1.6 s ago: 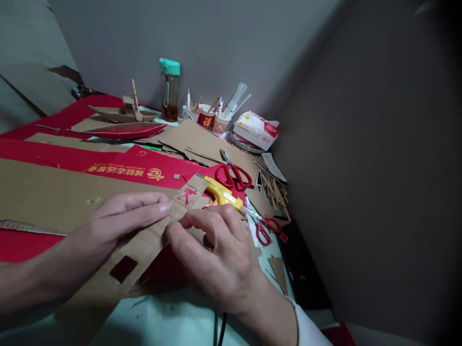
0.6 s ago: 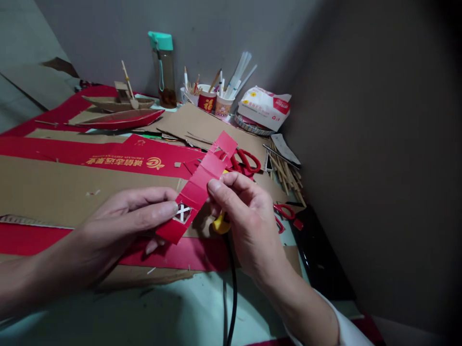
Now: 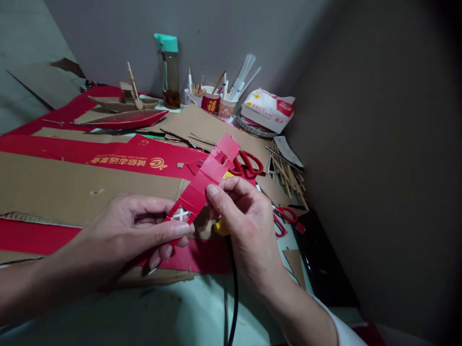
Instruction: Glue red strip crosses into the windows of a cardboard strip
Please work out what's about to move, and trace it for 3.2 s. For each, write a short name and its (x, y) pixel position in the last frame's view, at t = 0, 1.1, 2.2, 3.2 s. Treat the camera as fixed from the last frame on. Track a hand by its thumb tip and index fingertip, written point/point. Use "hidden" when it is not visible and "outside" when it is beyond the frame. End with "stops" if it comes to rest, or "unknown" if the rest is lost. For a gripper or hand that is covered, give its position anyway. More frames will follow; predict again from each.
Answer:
red and brown cardboard strip with windows: (202, 187) (197, 194) (209, 184) (183, 185)
left hand: (197, 228)/(184, 240) (191, 209)/(187, 240) (203, 232)/(198, 251) (147, 169)/(151, 171)
right hand: (200, 180)/(216, 197) (201, 187)/(212, 202) (214, 183)/(223, 199) (216, 166)/(211, 204)

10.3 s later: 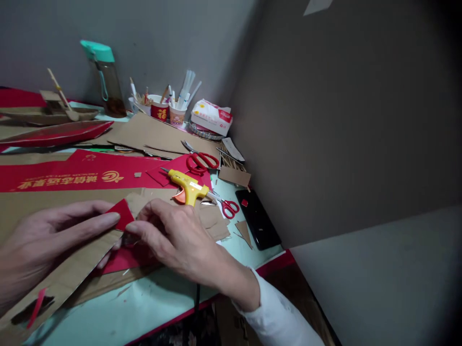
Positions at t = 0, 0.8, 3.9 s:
red and brown cardboard strip with windows: (76, 267) (49, 269) (69, 247)
red triangular cardboard scrap: (121, 214) (104, 201) (109, 192)
left hand: (122, 219)/(119, 215) (101, 196)/(96, 205) (105, 198)/(94, 191)
right hand: (133, 218)/(141, 226) (236, 207)/(229, 208) (198, 167)/(201, 159)

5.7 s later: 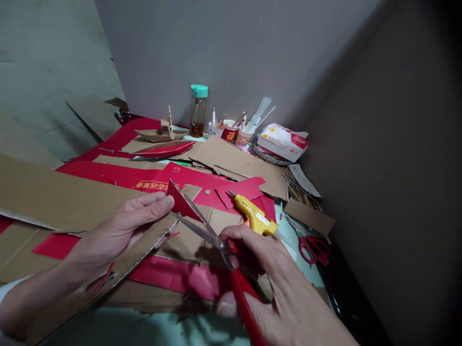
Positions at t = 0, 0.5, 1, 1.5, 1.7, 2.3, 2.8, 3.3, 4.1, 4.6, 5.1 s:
red and brown cardboard strip with windows: hidden (141, 261) (144, 262) (145, 259) (145, 262) (155, 273) (151, 289) (160, 291) (167, 298) (171, 253) (173, 225)
red triangular cardboard scrap: hidden (186, 210) (187, 211) (186, 211) (186, 212) (196, 229) (196, 240) (201, 245) (205, 253) (200, 226) (196, 205)
large red-handled scissors: (227, 252) (227, 256) (225, 257) (225, 260) (225, 260) (227, 272) (224, 279) (225, 282) (227, 283) (260, 257) (301, 197)
right hand: (213, 276)/(225, 268) (212, 287)/(219, 268) (211, 285)/(224, 274) (216, 280)/(220, 277) (219, 274)/(220, 286) (206, 291)/(215, 294) (196, 295)/(220, 299) (195, 289)/(224, 264) (200, 269)/(224, 278) (225, 241)/(241, 252) (294, 208)/(293, 186)

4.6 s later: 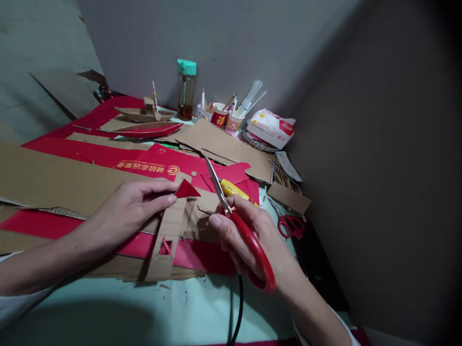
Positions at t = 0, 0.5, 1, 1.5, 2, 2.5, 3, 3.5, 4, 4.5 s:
red and brown cardboard strip with windows: (153, 227) (157, 203) (149, 207) (153, 217) (156, 229) (160, 256) (158, 253) (154, 244) (159, 254) (172, 257)
red triangular cardboard scrap: (183, 202) (180, 183) (174, 185) stops
large red-handled scissors: (232, 217) (278, 173) (278, 179) (279, 184) stops
thin red cardboard sliver: (205, 211) (205, 211) (205, 211) (205, 211) (204, 211) (191, 218) stops
right hand: (206, 213)/(222, 224) (275, 187)/(276, 167) (283, 184)/(279, 179) (232, 202)/(226, 207) (212, 214)/(209, 222) (193, 228)/(199, 222) (189, 227)/(194, 225) (191, 226)/(190, 229) (196, 225)/(192, 226) (196, 223)/(193, 226)

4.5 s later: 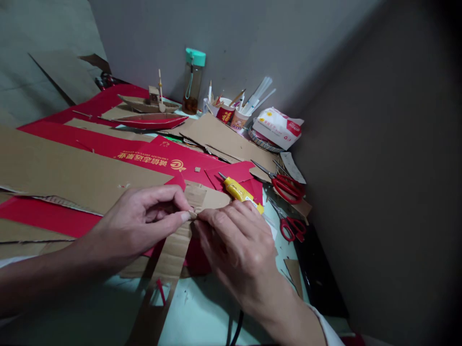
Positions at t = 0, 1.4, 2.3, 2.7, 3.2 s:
red and brown cardboard strip with windows: (173, 256) (173, 264) (165, 253) (155, 236) (148, 288)
thin red cardboard sliver: (193, 215) (192, 216) (188, 201) (180, 186) (188, 201)
left hand: (191, 213)/(187, 222) (186, 214)/(183, 231) (183, 198)/(172, 211) (172, 179)/(166, 192) (190, 221)/(175, 215)
right hand: (200, 221)/(196, 224) (197, 224)/(188, 229) (235, 214)/(231, 220) (313, 217)/(307, 230) (270, 298)/(266, 285)

